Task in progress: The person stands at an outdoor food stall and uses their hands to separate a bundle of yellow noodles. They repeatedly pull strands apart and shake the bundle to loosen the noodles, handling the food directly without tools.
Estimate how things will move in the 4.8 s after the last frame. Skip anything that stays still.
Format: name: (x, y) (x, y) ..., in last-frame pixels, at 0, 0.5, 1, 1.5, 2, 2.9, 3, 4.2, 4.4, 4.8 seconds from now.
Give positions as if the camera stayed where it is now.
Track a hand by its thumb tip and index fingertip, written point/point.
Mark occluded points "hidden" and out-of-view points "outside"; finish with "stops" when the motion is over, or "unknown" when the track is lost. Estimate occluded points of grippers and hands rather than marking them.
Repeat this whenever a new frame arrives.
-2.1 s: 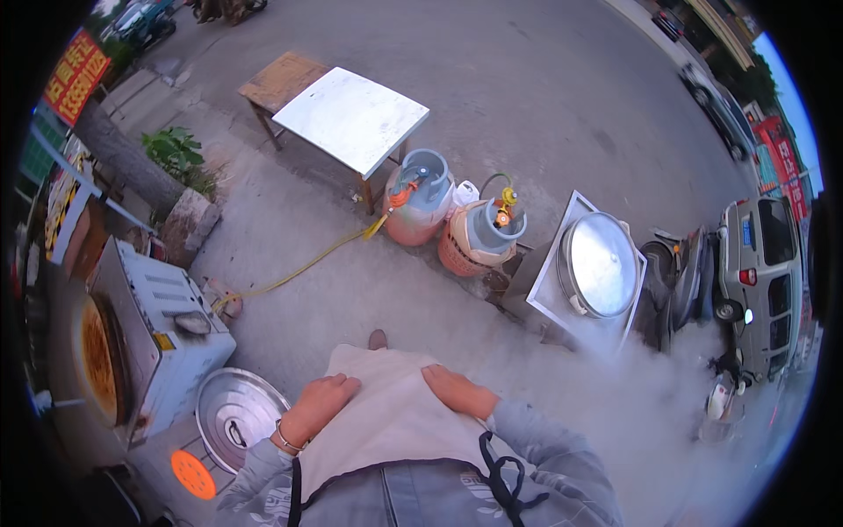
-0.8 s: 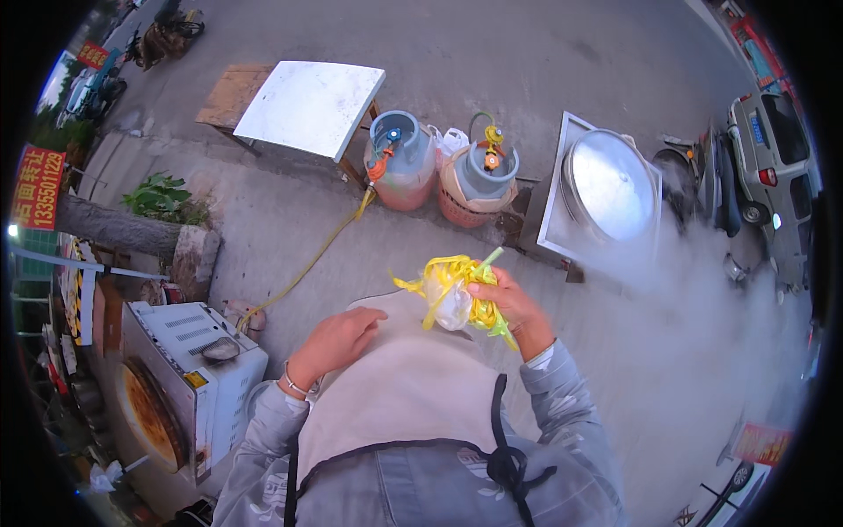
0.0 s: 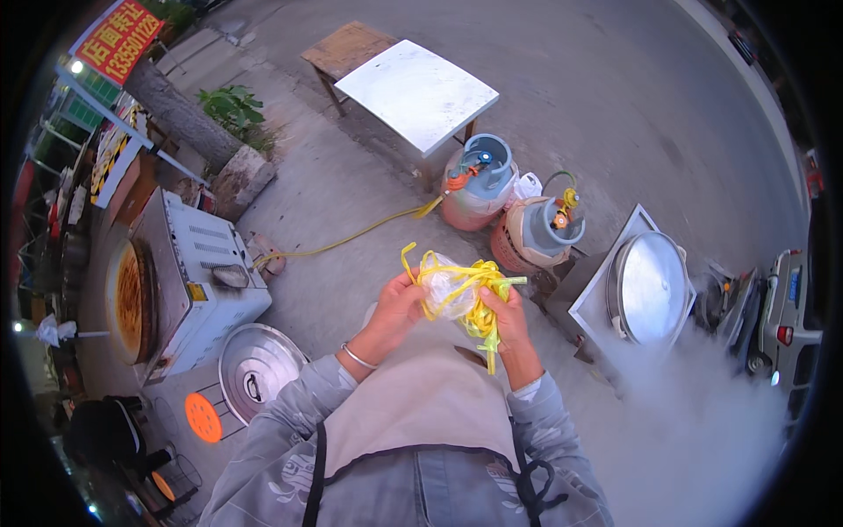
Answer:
bundle of yellow and green plastic strips: (482, 292) (466, 285) (480, 288) (483, 293) (504, 288) (555, 307) (555, 307) (517, 299) (522, 298) (553, 301)
crumpled clear plastic bag: (447, 287) (438, 283) (440, 288) (440, 288) (411, 250) (452, 337) (454, 346) hidden hidden (444, 286)
left hand: (427, 287)/(435, 269) (411, 283)/(418, 263) (404, 279)/(412, 265) (429, 290)/(423, 271) (343, 247)/(352, 248) (449, 316)/(458, 317) (450, 321)/(459, 321) (489, 320)/(511, 301) (494, 309)/(512, 285) (464, 301)/(462, 290)
right hand: (480, 290)/(483, 274) (472, 281)/(466, 265) (472, 288)/(476, 274) (470, 294)/(476, 284) (511, 282)/(511, 273) (560, 296)/(568, 284) (559, 297)/(567, 285) (492, 302)/(492, 286) (504, 297)/(498, 286) (544, 295)/(539, 285)

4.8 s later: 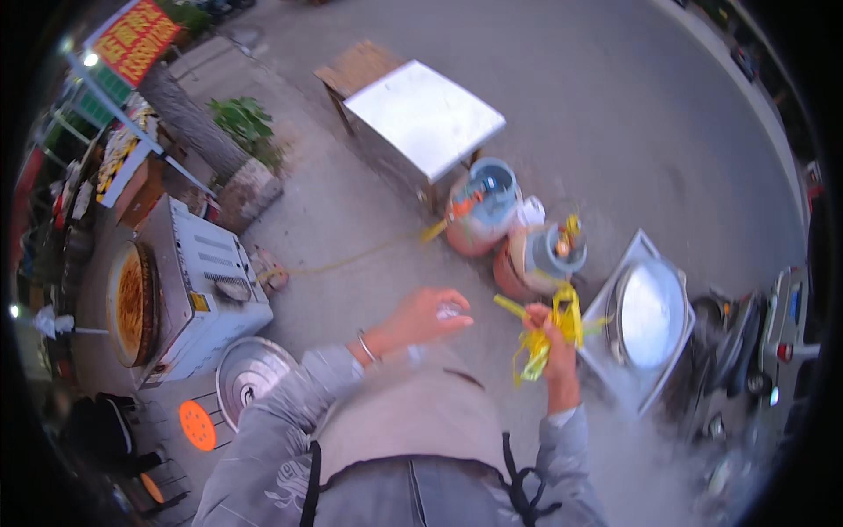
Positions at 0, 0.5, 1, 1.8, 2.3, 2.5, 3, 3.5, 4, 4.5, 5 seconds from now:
bundle of yellow and green plastic strips: (553, 329) (492, 394) (471, 361) (555, 349) (529, 363) (514, 356) (470, 368) (317, 474) (268, 497) (240, 518) outside
crumpled clear plastic bag: (448, 312) hidden hidden (487, 348) (477, 402) hidden hidden hidden hidden hidden hidden
left hand: (467, 328)/(465, 317) (450, 367)/(448, 358) (454, 358)/(452, 354) (483, 333)/(477, 334) (467, 415)/(467, 416) (472, 423)/(468, 422) (455, 438)/(456, 432) (289, 480)/(296, 467) outside/(256, 520) outside outside
right hand: (545, 323)/(540, 313) (485, 402)/(483, 392) (446, 379)/(444, 377) (542, 367)/(538, 357) (523, 377)/(514, 368) (511, 376)/(501, 368) (457, 385)/(447, 374) (316, 485)/(311, 477) (277, 492)/(274, 484) outside outside

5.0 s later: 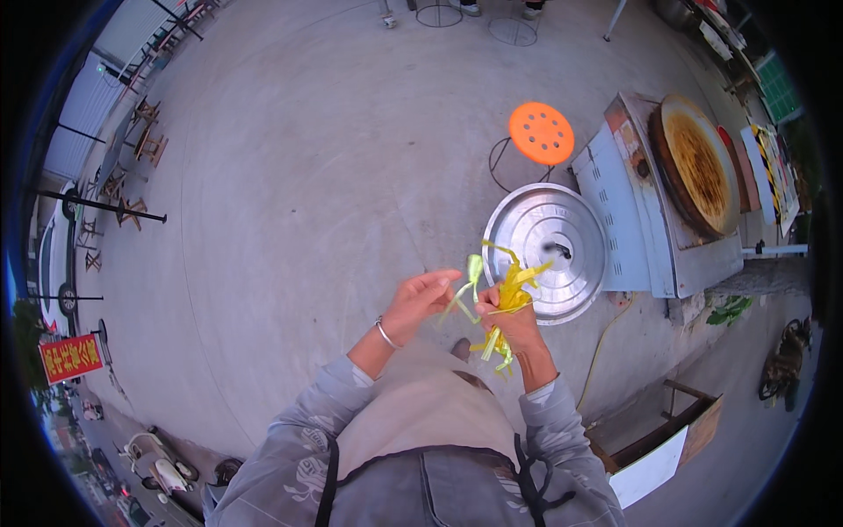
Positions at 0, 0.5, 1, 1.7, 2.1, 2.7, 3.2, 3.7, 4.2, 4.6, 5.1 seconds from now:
bundle of yellow and green plastic strips: (508, 295) (406, 208) (394, 135) (436, 44) (417, 17) outside outside outside outside (421, 5) (415, 6)
left hand: (449, 283)/(459, 277) (361, 203)/(373, 208) (361, 127)/(371, 130) (399, 21)/(406, 25) outside outside outside outside outside (390, 3)/(393, 0) (392, 1)/outside
right hand: (478, 308)/(493, 304) (378, 225)/(392, 217) (372, 145)/(377, 145) (416, 54)/(419, 57) (404, 27)/(407, 30) (423, 2)/(428, 0) (417, 3)/(421, 3) (407, 5)/(413, 3) (398, 8)/(406, 7) (405, 10)/(412, 10) (405, 13)/(409, 14)

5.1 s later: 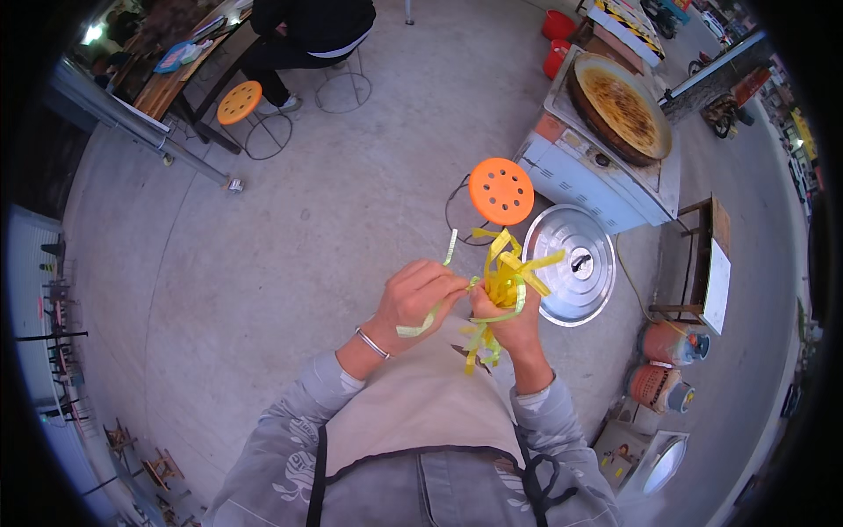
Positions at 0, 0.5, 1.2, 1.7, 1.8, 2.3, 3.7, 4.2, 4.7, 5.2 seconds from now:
bundle of yellow and green plastic strips: (502, 283) (500, 277) (518, 285) (517, 295) (525, 296) (523, 303) (504, 337) (479, 326) (475, 328) (499, 339)
bunch of long yellow and green plastic strands: hidden hidden hidden hidden hidden (409, 280) (305, 206) (458, 283) (444, 281) (280, 237)
left hand: (455, 292)/(461, 283) (427, 275)/(442, 292) (374, 256)/(370, 243) (447, 262)/(453, 279) (417, 236)/(430, 261) (358, 224)/(371, 241) (237, 159)/(249, 182) (461, 305)/(462, 294) (450, 284)/(456, 298) (220, 195)/(229, 220)
right hand: (476, 288)/(481, 286) (479, 288)/(483, 284) (497, 290)/(498, 289) (493, 302)/(493, 297) (501, 299)/(499, 295) (502, 301)/(501, 299) (485, 345)/(477, 328) (460, 332)/(461, 329) (456, 335)/(454, 330) (477, 334)/(476, 339)

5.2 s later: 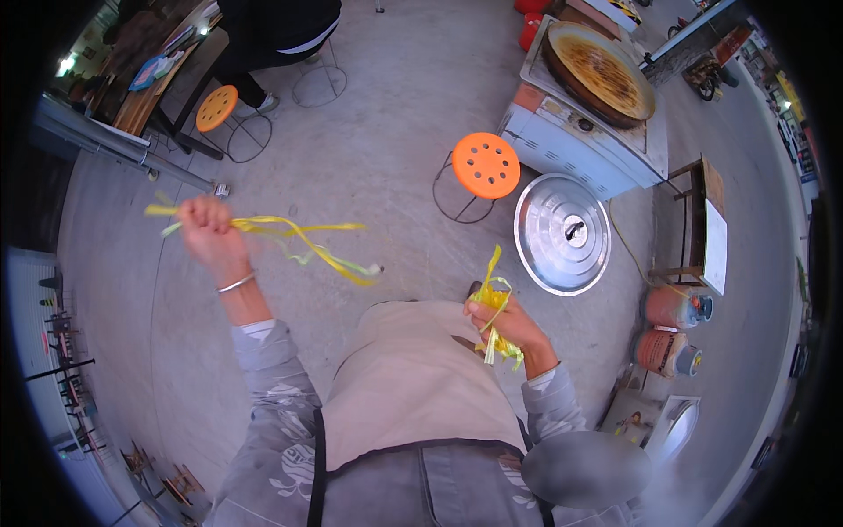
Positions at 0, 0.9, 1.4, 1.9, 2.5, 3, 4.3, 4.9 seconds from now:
bundle of yellow and green plastic strips: (494, 310) (488, 316) (484, 305) (472, 309) (491, 311) (492, 290) (483, 314) (512, 298)
bunch of long yellow and green plastic strands: (261, 227) (373, 241) (341, 254) (451, 277) (270, 224) (387, 277) (245, 223) (365, 254)
left hand: (198, 192)/(209, 216) (339, 192)/(339, 219) (380, 260)/(393, 247) (456, 279)/(459, 274) (193, 212)/(202, 233) (424, 290)/(429, 272) (159, 204)/(171, 230) (382, 236)/(384, 235)
right hand: (470, 306)/(470, 312) (462, 314)/(466, 321) (465, 303)/(465, 308) (453, 316)/(448, 313) (476, 309)/(473, 315) (498, 254)/(483, 266) (478, 325)/(474, 318) (508, 302)/(492, 287)

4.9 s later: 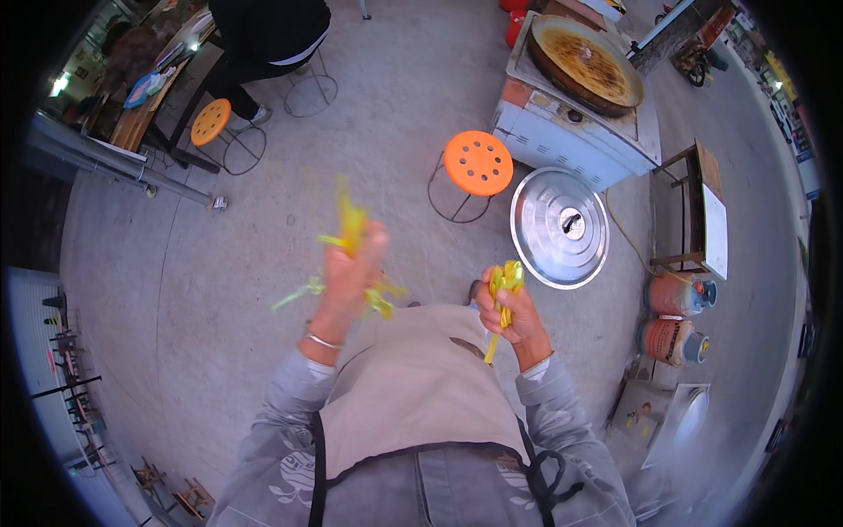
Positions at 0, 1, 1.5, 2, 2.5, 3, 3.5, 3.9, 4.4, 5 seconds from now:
bundle of yellow and green plastic strips: (504, 287) (474, 267) (459, 275) (483, 279) (506, 267) (462, 323) (456, 294) (462, 299) (485, 256) (476, 265)
bunch of long yellow and green plastic strands: (353, 250) (389, 242) (400, 240) (256, 202) (231, 238) (458, 267) (340, 201) (245, 206) (353, 263) (405, 287)
left hand: (368, 232)/(371, 231) (411, 232)/(418, 220) (407, 234)/(416, 247) (210, 174)/(228, 192) (190, 207)/(208, 220) (459, 272)/(467, 256) (321, 163)/(343, 178) (171, 181)/(193, 179) (350, 230)/(363, 235) (396, 252)/(418, 244)
right hand: (501, 291)/(484, 278) (464, 264)/(454, 265) (448, 278)/(444, 282) (470, 283)/(464, 290) (504, 257)/(486, 258) (441, 291)/(434, 294) (448, 299)/(438, 293) (466, 305)/(456, 300) (486, 252)/(476, 254) (472, 260)/(461, 265)

